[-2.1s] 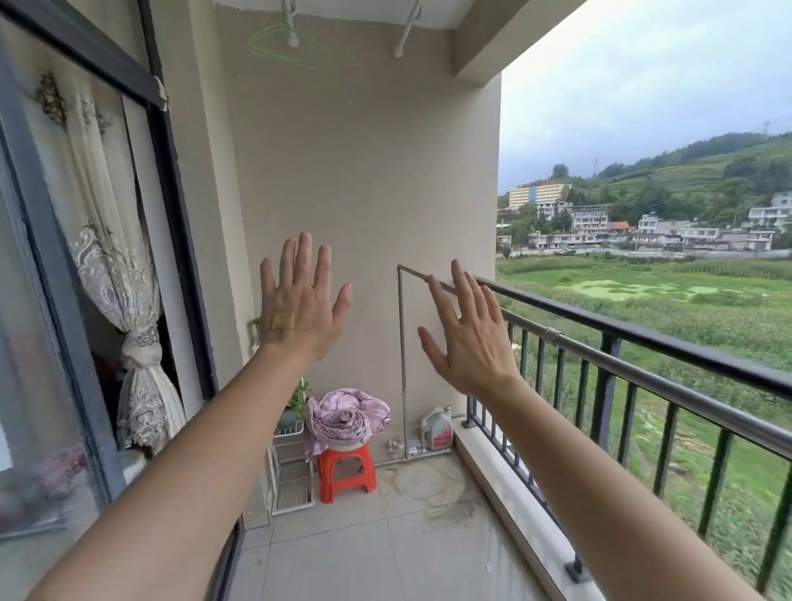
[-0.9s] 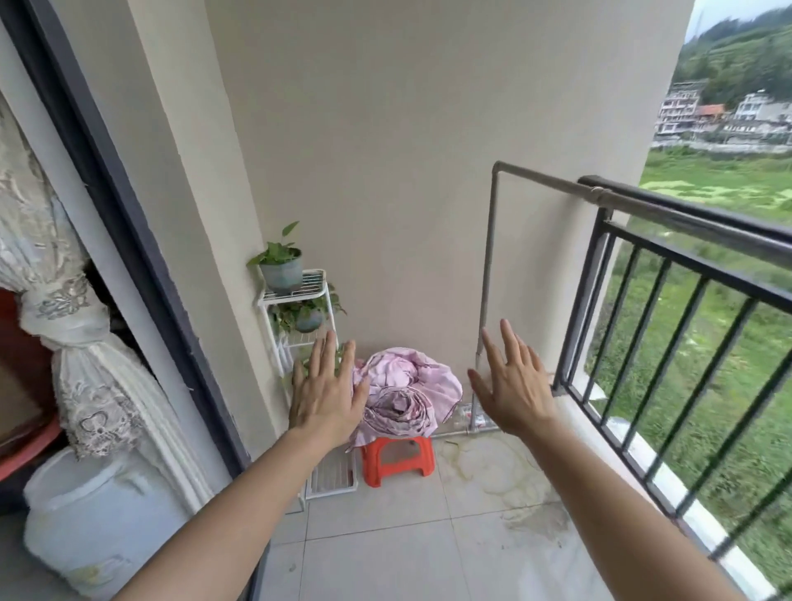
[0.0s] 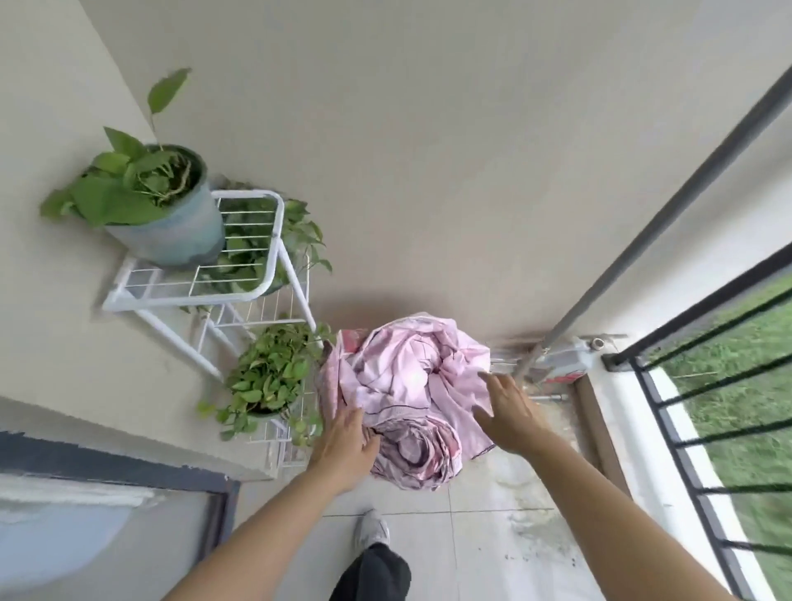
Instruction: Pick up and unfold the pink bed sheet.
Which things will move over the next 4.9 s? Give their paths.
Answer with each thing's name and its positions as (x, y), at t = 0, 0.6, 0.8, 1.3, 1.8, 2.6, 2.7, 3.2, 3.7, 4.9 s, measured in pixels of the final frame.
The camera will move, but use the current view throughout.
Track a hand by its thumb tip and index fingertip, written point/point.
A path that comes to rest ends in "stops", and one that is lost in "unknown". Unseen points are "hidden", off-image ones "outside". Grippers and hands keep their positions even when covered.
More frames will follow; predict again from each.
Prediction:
pink patterned bed sheet: (411, 397) (409, 395) (409, 407) (404, 401) (415, 393) (494, 155) (493, 153) (518, 216) (529, 188) (572, 225)
left hand: (377, 434)/(360, 402) (406, 402)/(366, 429) (380, 431)/(375, 431) (373, 440)/(364, 415) (387, 375)/(409, 357) outside outside (494, 6)/outside outside (501, 81)/(486, 72)
right hand: (473, 407)/(481, 375) (439, 459)/(418, 454) (446, 438)/(431, 430) (418, 394)/(419, 356) (436, 370)/(430, 305) outside outside (711, 67)/(722, 68) (617, 100)/(584, 23) outside

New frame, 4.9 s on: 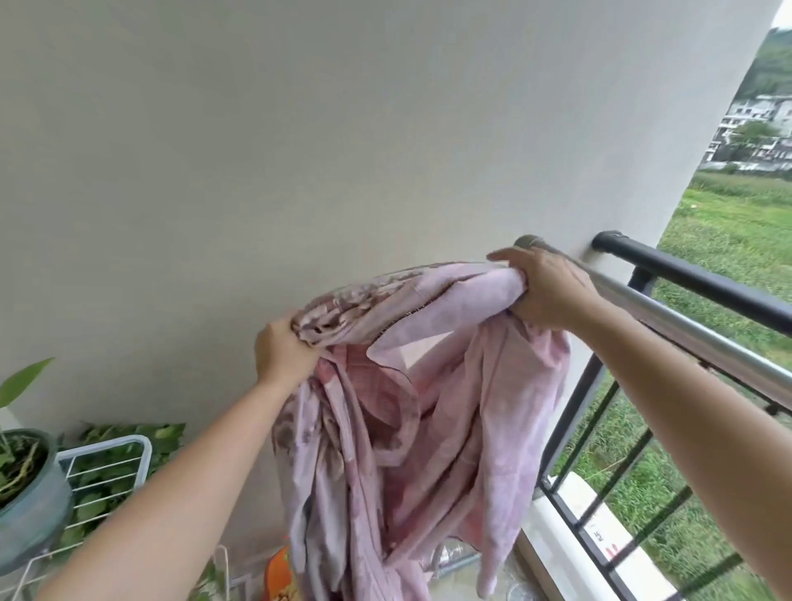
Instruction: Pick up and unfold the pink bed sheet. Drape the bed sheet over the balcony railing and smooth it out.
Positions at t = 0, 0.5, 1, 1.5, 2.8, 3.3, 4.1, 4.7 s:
pink patterned bed sheet: (415, 415) (367, 373) (370, 365) (361, 323) (567, 360) (560, 399) (620, 380) (604, 440)
left hand: (325, 337)/(316, 327) (350, 177)/(352, 179) (324, 328)/(328, 304) (300, 205)/(296, 183) (592, 273)/(596, 245) (534, 212)/(531, 206) (650, 316)/(637, 259) (674, 308)/(656, 293)
right hand: (510, 294)/(488, 258) (401, 369)/(401, 335) (500, 225)/(500, 199) (451, 213)/(451, 174) outside outside outside outside

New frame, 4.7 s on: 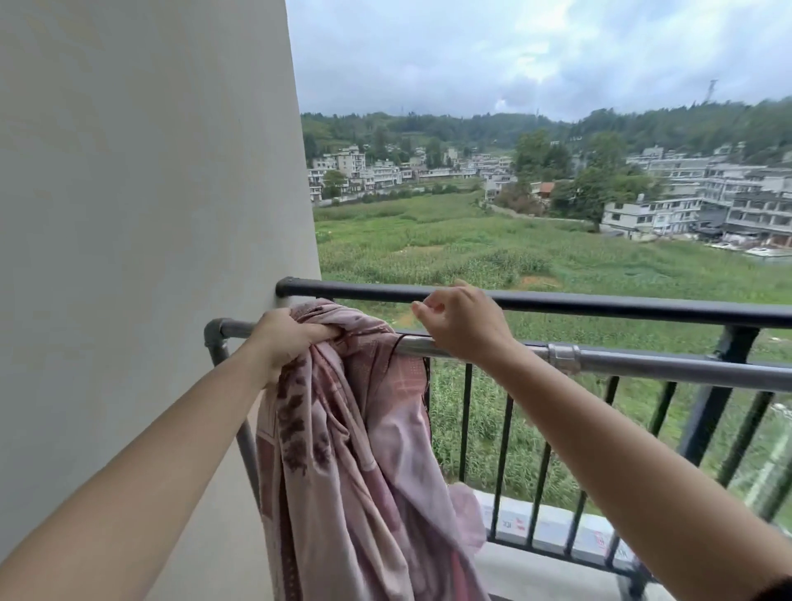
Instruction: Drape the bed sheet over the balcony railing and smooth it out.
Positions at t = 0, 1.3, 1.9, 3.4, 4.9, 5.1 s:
pink patterned bed sheet: (361, 446) (714, 489) outside (771, 541) (447, 473) (429, 468)
left hand: (346, 329)/(332, 323) (590, 291)/(582, 300) outside (483, 296)/(486, 319) (183, 296)/(180, 299) (172, 314)/(171, 305)
right hand: (413, 304)/(430, 326) outside outside (596, 347)/(583, 341) (374, 343)/(435, 353) (390, 320)/(440, 345)

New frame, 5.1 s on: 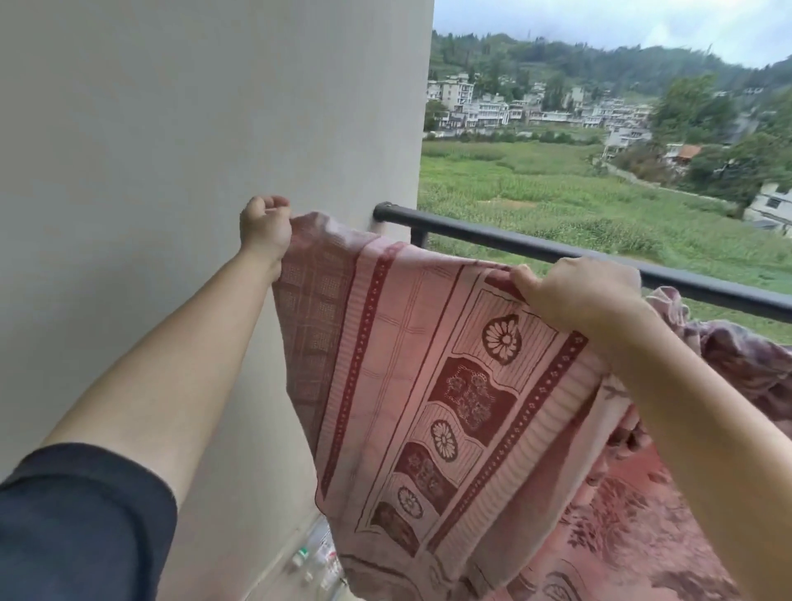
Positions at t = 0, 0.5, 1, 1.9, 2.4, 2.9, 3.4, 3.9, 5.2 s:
pink patterned bed sheet: (520, 427) (497, 413) (472, 402) (475, 407) (572, 462) (675, 534) outside (746, 567) (753, 579)
left hand: (288, 212)/(288, 202) (299, 247)/(303, 272) (301, 278)/(308, 285) (275, 235)/(275, 251) (425, 259)/(417, 253) (440, 259)/(429, 253) (518, 279)/(500, 264) (521, 286)/(504, 280) (680, 332)/(653, 321)
right hand: (513, 261)/(563, 303) (378, 245)/(415, 264) (384, 210)/(397, 241) (391, 233)/(420, 267) (503, 269)/(547, 299) (777, 350)/(782, 346) outside (666, 328)/(670, 310) outside

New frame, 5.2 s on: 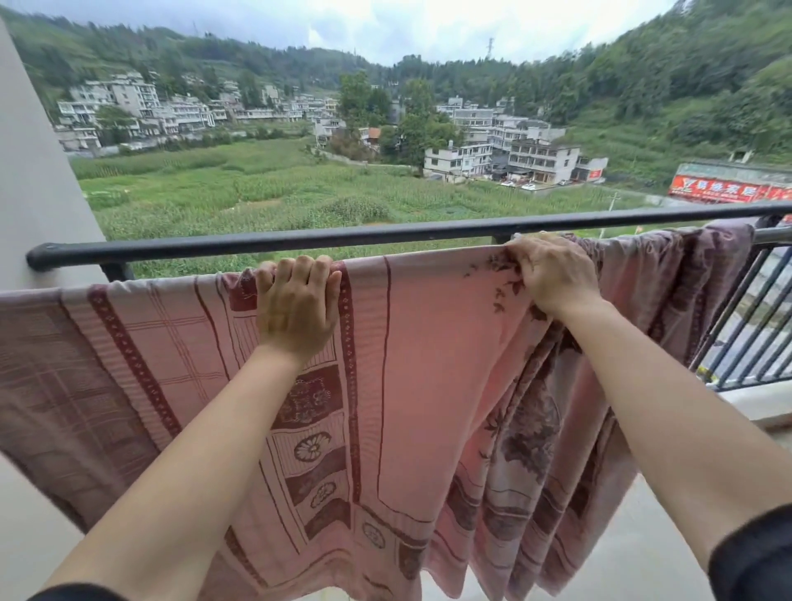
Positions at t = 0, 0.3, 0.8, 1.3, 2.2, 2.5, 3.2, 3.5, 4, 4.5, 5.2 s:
pink patterned bed sheet: (427, 403) (427, 408) (480, 399) (540, 391) (612, 367) (603, 360) (654, 325) (756, 337) (743, 336) (733, 333) (743, 333)
left hand: (328, 269)/(317, 267) (335, 267)/(317, 267) (388, 260)/(358, 269) (463, 253)/(422, 253) (629, 244)/(602, 239) (625, 243)/(602, 241) (769, 236)/(739, 225) (776, 228)/(731, 217) (755, 225)/(719, 226) (758, 226)/(725, 220) (751, 234)/(731, 221)
right hand: (520, 246)/(510, 244) (480, 259)/(489, 238) (576, 257)/(575, 236) (660, 234)/(652, 213) (685, 251)/(674, 231) (705, 251)/(691, 224) outside/(783, 260) outside outside outside outside

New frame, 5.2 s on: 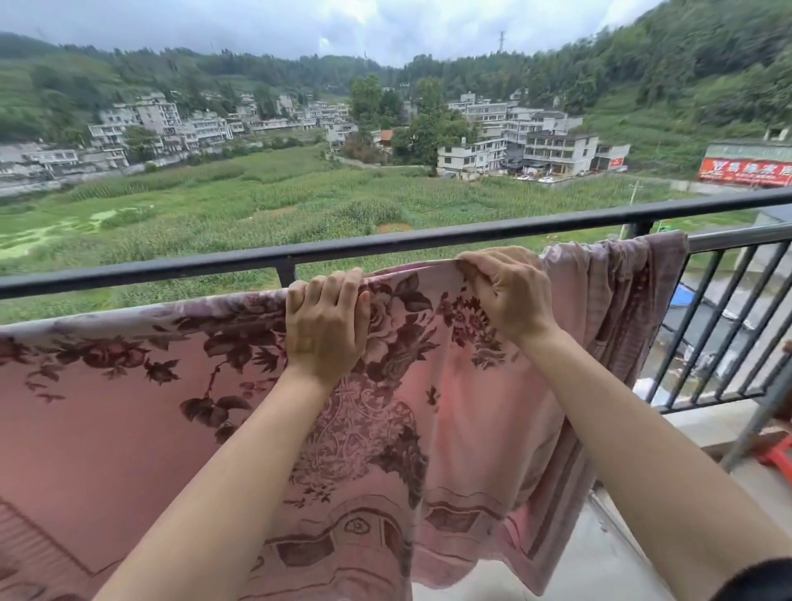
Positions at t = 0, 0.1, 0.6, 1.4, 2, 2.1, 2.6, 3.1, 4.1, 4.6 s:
pink patterned bed sheet: (334, 427) (335, 428) (379, 424) (487, 338) (606, 349) (619, 350) (657, 394) (710, 343) outside outside
left hand: (359, 290)/(350, 271) (363, 294)/(351, 274) (379, 282)/(365, 290) (642, 222)/(604, 256) (627, 223)/(594, 259) (634, 219)/(605, 262) (642, 252)/(595, 245) outside/(782, 218) outside outside
right hand: (471, 269)/(463, 255) (478, 267)/(474, 259) (598, 268)/(610, 240) outside/(770, 231) (701, 226)/(688, 234) (722, 225)/(716, 238) (768, 248)/(756, 214) outside outside outside

